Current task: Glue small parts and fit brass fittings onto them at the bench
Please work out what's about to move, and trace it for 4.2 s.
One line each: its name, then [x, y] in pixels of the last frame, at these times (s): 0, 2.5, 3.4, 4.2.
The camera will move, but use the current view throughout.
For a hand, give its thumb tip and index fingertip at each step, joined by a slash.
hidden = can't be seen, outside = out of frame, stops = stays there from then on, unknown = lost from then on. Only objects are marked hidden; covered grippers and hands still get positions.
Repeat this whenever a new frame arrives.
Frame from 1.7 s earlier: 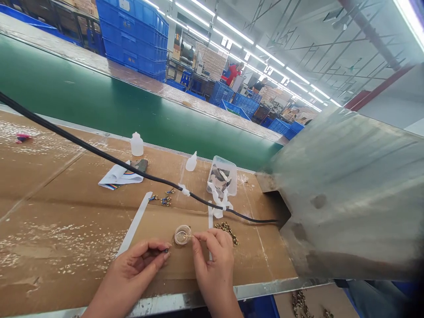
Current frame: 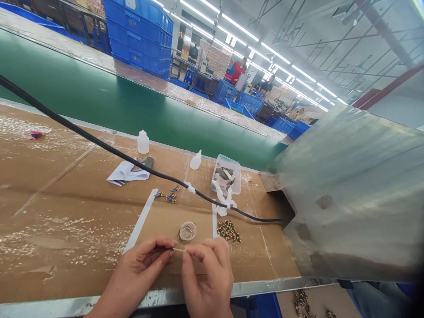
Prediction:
thin wooden glue stick: [179, 250] [191, 233] stops
small dark blue part: [172, 249] [175, 251] [179, 266] [181, 270]
small brass fitting: hidden hidden [212, 252] [187, 266]
left hand: [173, 253]/[174, 248] [177, 261]/[172, 249] [179, 271]/[179, 264] [176, 271]/[183, 268]
right hand: [192, 254]/[187, 256] [230, 245]/[225, 242] [214, 255]/[214, 256] [189, 267]/[189, 271]

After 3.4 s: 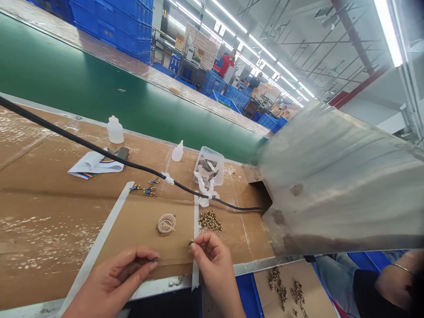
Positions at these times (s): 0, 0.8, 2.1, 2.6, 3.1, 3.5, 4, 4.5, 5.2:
small dark blue part: [156, 260] [158, 263] [158, 266] [158, 270] [159, 271] [161, 268] [159, 271] [158, 276] [157, 276]
small brass fitting: [191, 243] [163, 259] [161, 264] [162, 267] [162, 270] [165, 267] [164, 269] [161, 274] [161, 275]
left hand: [155, 265]/[156, 258] [152, 266]/[160, 262] [152, 274]/[159, 269] [153, 273]/[160, 274] [153, 273]/[158, 278] [155, 269]/[164, 267] [155, 271]/[161, 277] [151, 276]/[159, 284] [152, 276]/[158, 286]
right hand: [193, 245]/[193, 246] [165, 260]/[166, 264] [164, 265]/[163, 270] [166, 269]/[163, 277] [164, 273]/[163, 279] [167, 266]/[166, 274] [166, 270]/[163, 277] [166, 273]/[159, 282] [166, 274]/[159, 283]

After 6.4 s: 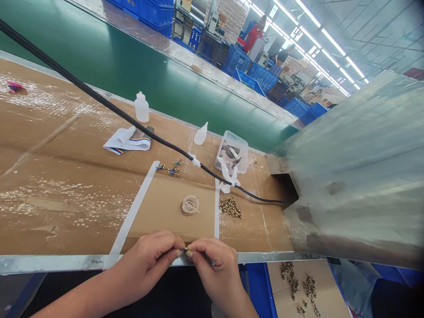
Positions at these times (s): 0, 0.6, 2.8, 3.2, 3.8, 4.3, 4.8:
left hand: [178, 248]/[182, 261] [179, 247]/[183, 260] [175, 195]/[180, 189] [179, 251]/[181, 260] [180, 251]/[181, 261] [180, 250]/[186, 255] [180, 253]/[189, 248]

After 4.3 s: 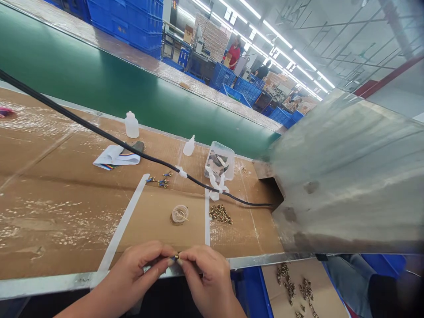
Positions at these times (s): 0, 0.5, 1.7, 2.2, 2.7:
left hand: [170, 260]/[177, 265] [170, 262]/[178, 256] [168, 263]/[172, 261] [168, 264]/[175, 257] [167, 262]/[173, 262]
right hand: [183, 261]/[176, 264] [182, 274]/[174, 268] [184, 266]/[178, 261] [185, 269]/[178, 265] [183, 270]/[177, 265]

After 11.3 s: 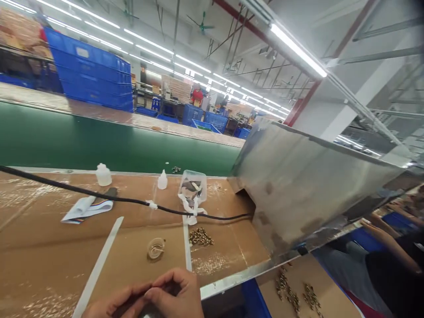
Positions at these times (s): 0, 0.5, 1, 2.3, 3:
small dark blue part: hidden [149, 276] [149, 275] [144, 262] [144, 263]
right hand: [143, 292]/[151, 289] [153, 274]/[151, 278] [154, 276]/[150, 277] [174, 244]/[169, 249] [168, 253]/[163, 258]

